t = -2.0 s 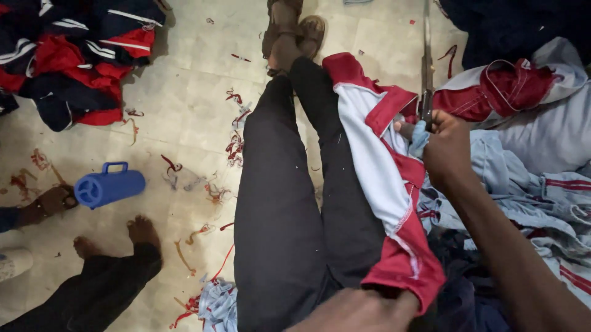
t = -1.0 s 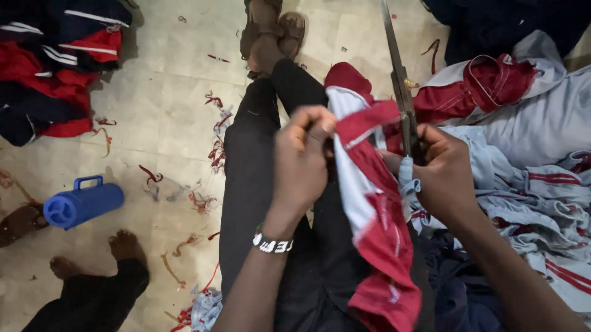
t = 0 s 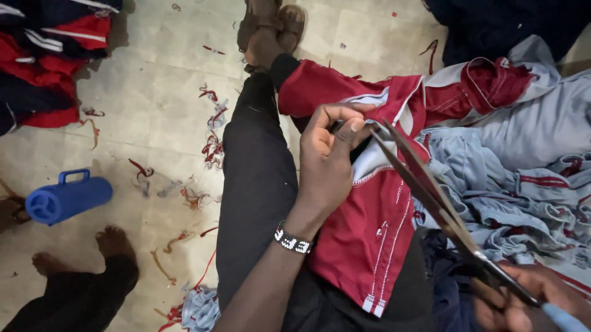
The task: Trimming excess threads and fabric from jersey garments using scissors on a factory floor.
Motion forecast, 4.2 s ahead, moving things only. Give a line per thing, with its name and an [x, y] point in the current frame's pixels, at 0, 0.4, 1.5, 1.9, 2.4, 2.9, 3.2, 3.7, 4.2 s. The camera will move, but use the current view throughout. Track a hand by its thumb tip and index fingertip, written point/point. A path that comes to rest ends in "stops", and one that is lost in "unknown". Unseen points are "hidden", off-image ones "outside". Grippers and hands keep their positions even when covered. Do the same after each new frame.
large tailor scissors: [448, 221] [417, 197] [351, 50] [476, 17] [431, 84] outside outside outside outside
maroon and pale blue jersey: [369, 175] [373, 183] [354, 184] [358, 179] [363, 183] [399, 204] [444, 205] [442, 200] [435, 194]
left hand: [358, 124]/[357, 121] [369, 136]/[368, 133] [339, 148]/[340, 156] [333, 155]/[337, 156] [325, 148]/[330, 146] [428, 118]/[443, 80] [478, 133]/[511, 115] [478, 171]/[537, 115] [456, 144]/[461, 147]
right hand: [506, 311]/[498, 301] [446, 262]/[439, 265] [374, 115]/[379, 101] [469, 84]/[468, 76] [408, 140]/[427, 129] [507, 190]/[555, 196] outside outside [539, 113]/[556, 111]

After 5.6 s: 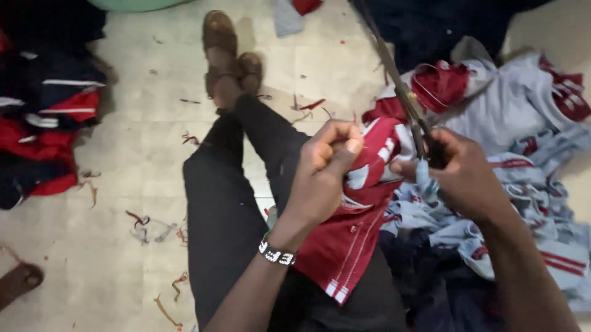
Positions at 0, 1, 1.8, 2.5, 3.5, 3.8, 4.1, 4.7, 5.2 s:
large tailor scissors: [408, 100] [234, 220] [278, 227] [280, 240] [255, 231] [314, 143] [332, 106] [343, 150] [337, 127]
maroon and pale blue jersey: [362, 198] [239, 206] [250, 193] [252, 192] [255, 189] [272, 180] [284, 169] [301, 194] [264, 202]
left hand: [357, 147]/[363, 142] [158, 249]/[157, 234] [169, 225]/[173, 221] [175, 227]/[179, 220] [155, 234]/[156, 223] [181, 219]/[169, 214] [259, 229]/[262, 199] [264, 146]/[253, 151] [183, 228]/[142, 209]
right hand: [403, 173]/[418, 155] [268, 271]/[277, 262] [320, 252]/[321, 253] [328, 263]/[324, 263] [293, 279]/[300, 268] [343, 200]/[355, 184] [350, 162]/[348, 162] [356, 203]/[358, 197] [353, 190]/[361, 173]

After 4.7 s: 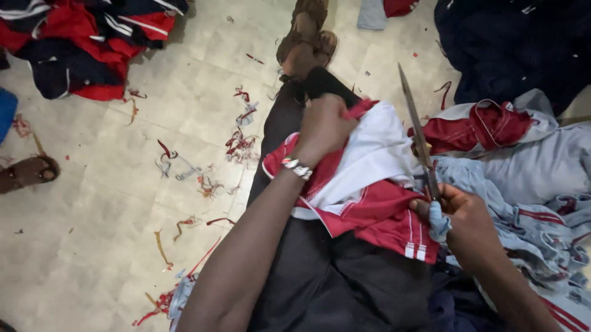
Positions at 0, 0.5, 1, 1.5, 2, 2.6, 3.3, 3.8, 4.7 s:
large tailor scissors: [424, 155] [432, 131] [304, 151] [298, 188] [296, 189] [308, 192] [293, 197] [325, 212] [296, 204]
maroon and pale blue jersey: [362, 180] [337, 172] [326, 162] [328, 172] [330, 176] [329, 174] [327, 175] [328, 175] [334, 176]
left hand: [351, 121]/[337, 123] [262, 165]/[238, 131] [252, 176]/[233, 147] [241, 162]/[244, 161] [236, 170]/[230, 156] [229, 164]/[234, 162] [236, 176]/[237, 171] [236, 175]/[237, 169] [236, 179]/[238, 174]
right hand: [415, 208]/[418, 203] [421, 195]/[435, 182] [318, 220]/[324, 211] [318, 226]/[320, 238] [315, 225]/[319, 238] [334, 234]/[336, 239] [323, 240]/[331, 247] [374, 245]/[375, 259] [330, 242]/[330, 247]

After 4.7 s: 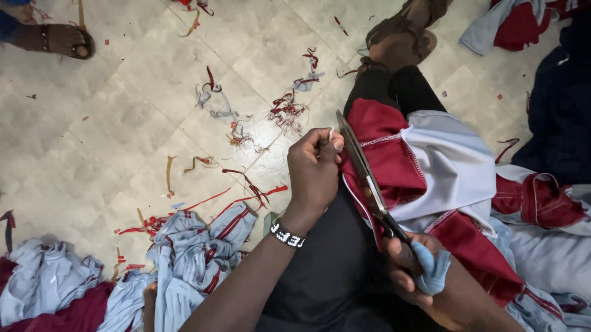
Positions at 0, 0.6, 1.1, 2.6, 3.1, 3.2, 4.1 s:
large tailor scissors: [373, 194] [397, 209] [395, 214] [378, 221] [411, 197] [418, 196] [409, 211]
left hand: [339, 144]/[344, 140] [345, 147]/[346, 144] [341, 148]/[342, 144] [325, 146]/[326, 141] [264, 132]/[264, 161] [281, 134]/[272, 140] [333, 133]/[341, 135]
right hand: [399, 248]/[392, 251] [427, 267]/[418, 274] [436, 272]/[422, 277] [444, 274]/[414, 289] [433, 264]/[418, 253] [456, 259]/[426, 250] [430, 259]/[417, 262]

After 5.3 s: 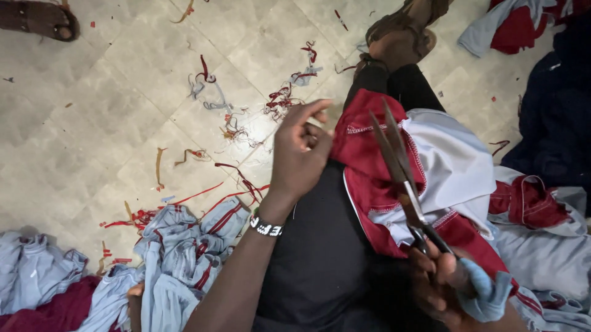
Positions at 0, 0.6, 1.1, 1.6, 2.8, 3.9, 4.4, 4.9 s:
large tailor scissors: [409, 201] [404, 212] [446, 187] [391, 215] [425, 176] [506, 71] [484, 91] [494, 91]
maroon and pale blue jersey: [427, 184] [427, 185] [422, 181] [422, 188] [421, 176] [419, 197] [426, 198] [425, 195]
left hand: [329, 138]/[333, 107] [343, 136]/[349, 122] [331, 134]/[334, 127] [338, 129]/[343, 130] [350, 144]/[346, 142] [410, 170]/[433, 143] [414, 143]/[426, 151] [412, 165]/[425, 143]
right hand: [448, 258]/[426, 257] [450, 268]/[429, 282] [416, 251]/[434, 254] [423, 270]/[411, 275] [394, 232]/[412, 230] [431, 160]/[451, 160] [424, 167]/[446, 163] [435, 165]/[452, 161]

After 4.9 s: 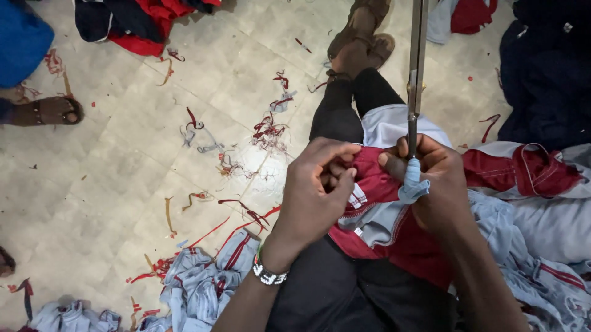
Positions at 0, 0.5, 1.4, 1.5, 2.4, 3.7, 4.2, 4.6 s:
large tailor scissors: [416, 88] [415, 122] [412, 256] [408, 252] [412, 234] [350, 143] [385, 202] [351, 282]
maroon and pale blue jersey: [383, 194] [402, 203] [402, 197] [402, 197] [400, 199] [383, 175] [384, 172] [407, 177]
left hand: [355, 172]/[360, 150] [359, 168]/[367, 165] [344, 154]/[345, 149] [345, 156]/[348, 152] [343, 147]/[342, 132] [298, 189]/[307, 191] [273, 118]/[282, 114] [379, 185]/[395, 159]
right hand: [384, 164]/[398, 158] [409, 188]/[427, 169] [465, 329]/[456, 331] [457, 326]/[449, 328] [443, 286]/[434, 299] [333, 207]/[343, 198] [389, 261]/[408, 249] [421, 313]/[410, 290]

